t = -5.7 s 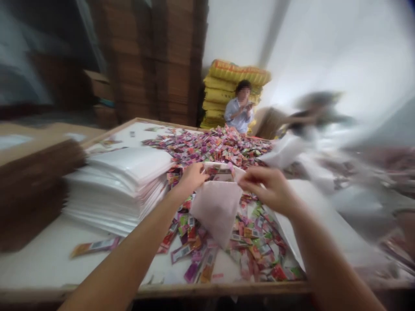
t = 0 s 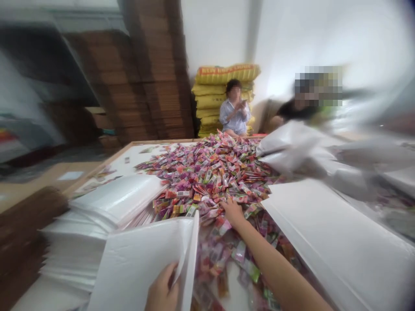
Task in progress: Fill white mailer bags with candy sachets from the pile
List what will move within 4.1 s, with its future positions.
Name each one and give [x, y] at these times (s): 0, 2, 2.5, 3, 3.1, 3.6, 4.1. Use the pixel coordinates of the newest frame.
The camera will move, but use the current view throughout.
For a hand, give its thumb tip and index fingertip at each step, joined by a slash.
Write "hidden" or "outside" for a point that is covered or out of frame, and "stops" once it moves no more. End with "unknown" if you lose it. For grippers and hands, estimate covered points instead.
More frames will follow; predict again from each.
white mailer bag: [148, 263] [214, 196] [180, 228] [190, 249] [191, 248] [197, 232] [183, 229]
left hand: [177, 276]/[179, 265] [199, 236]/[205, 233] [235, 249]/[244, 253] [165, 222]/[176, 190] [168, 214]/[184, 192] [174, 201]/[181, 181] [162, 225]/[168, 199]

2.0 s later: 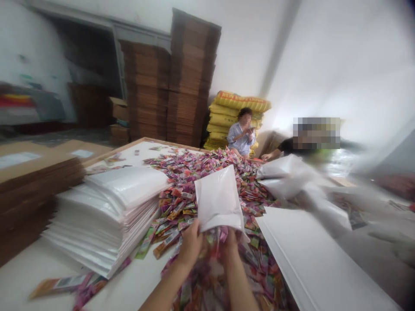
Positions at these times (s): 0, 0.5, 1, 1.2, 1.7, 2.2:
white mailer bag: [219, 201] [198, 213] [201, 234] [202, 233] [205, 224] [195, 218]
left hand: [199, 234]/[205, 232] [243, 235]/[247, 243] [183, 208]/[198, 184] [186, 203]/[201, 188] [192, 194]/[200, 179] [182, 209]/[186, 190]

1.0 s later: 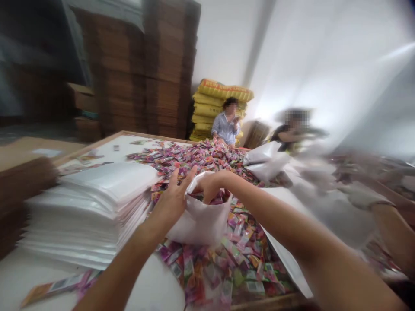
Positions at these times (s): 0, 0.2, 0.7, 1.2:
white mailer bag: [201, 216] [201, 215] [203, 207] [194, 204]
left hand: [181, 196]/[194, 172] [183, 191]/[197, 176] [188, 182]/[195, 168] [180, 197]/[182, 180]
right hand: [199, 192]/[194, 190] [208, 198]/[199, 196] [253, 278]/[241, 241] [225, 231]/[221, 205]

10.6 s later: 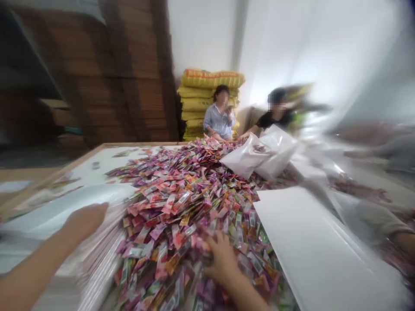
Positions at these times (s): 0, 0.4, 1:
white mailer bag: hidden [86, 307] outside
left hand: [101, 210]/[107, 210] outside [155, 310]/[155, 305]
right hand: [207, 272]/[205, 236] [223, 208]/[235, 198] outside/[214, 263]

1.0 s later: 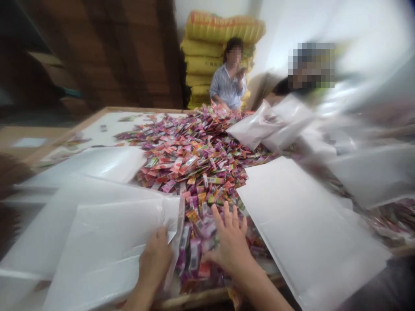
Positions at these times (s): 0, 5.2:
white mailer bag: [113, 255] [205, 218]
left hand: [167, 239]/[167, 236] [180, 163]/[177, 149]

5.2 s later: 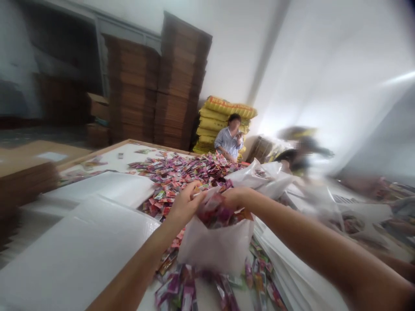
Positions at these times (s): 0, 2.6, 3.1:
white mailer bag: [216, 242] [203, 236] [197, 243]
left hand: [205, 196]/[203, 186] [211, 207]/[213, 191] [205, 211]/[210, 191]

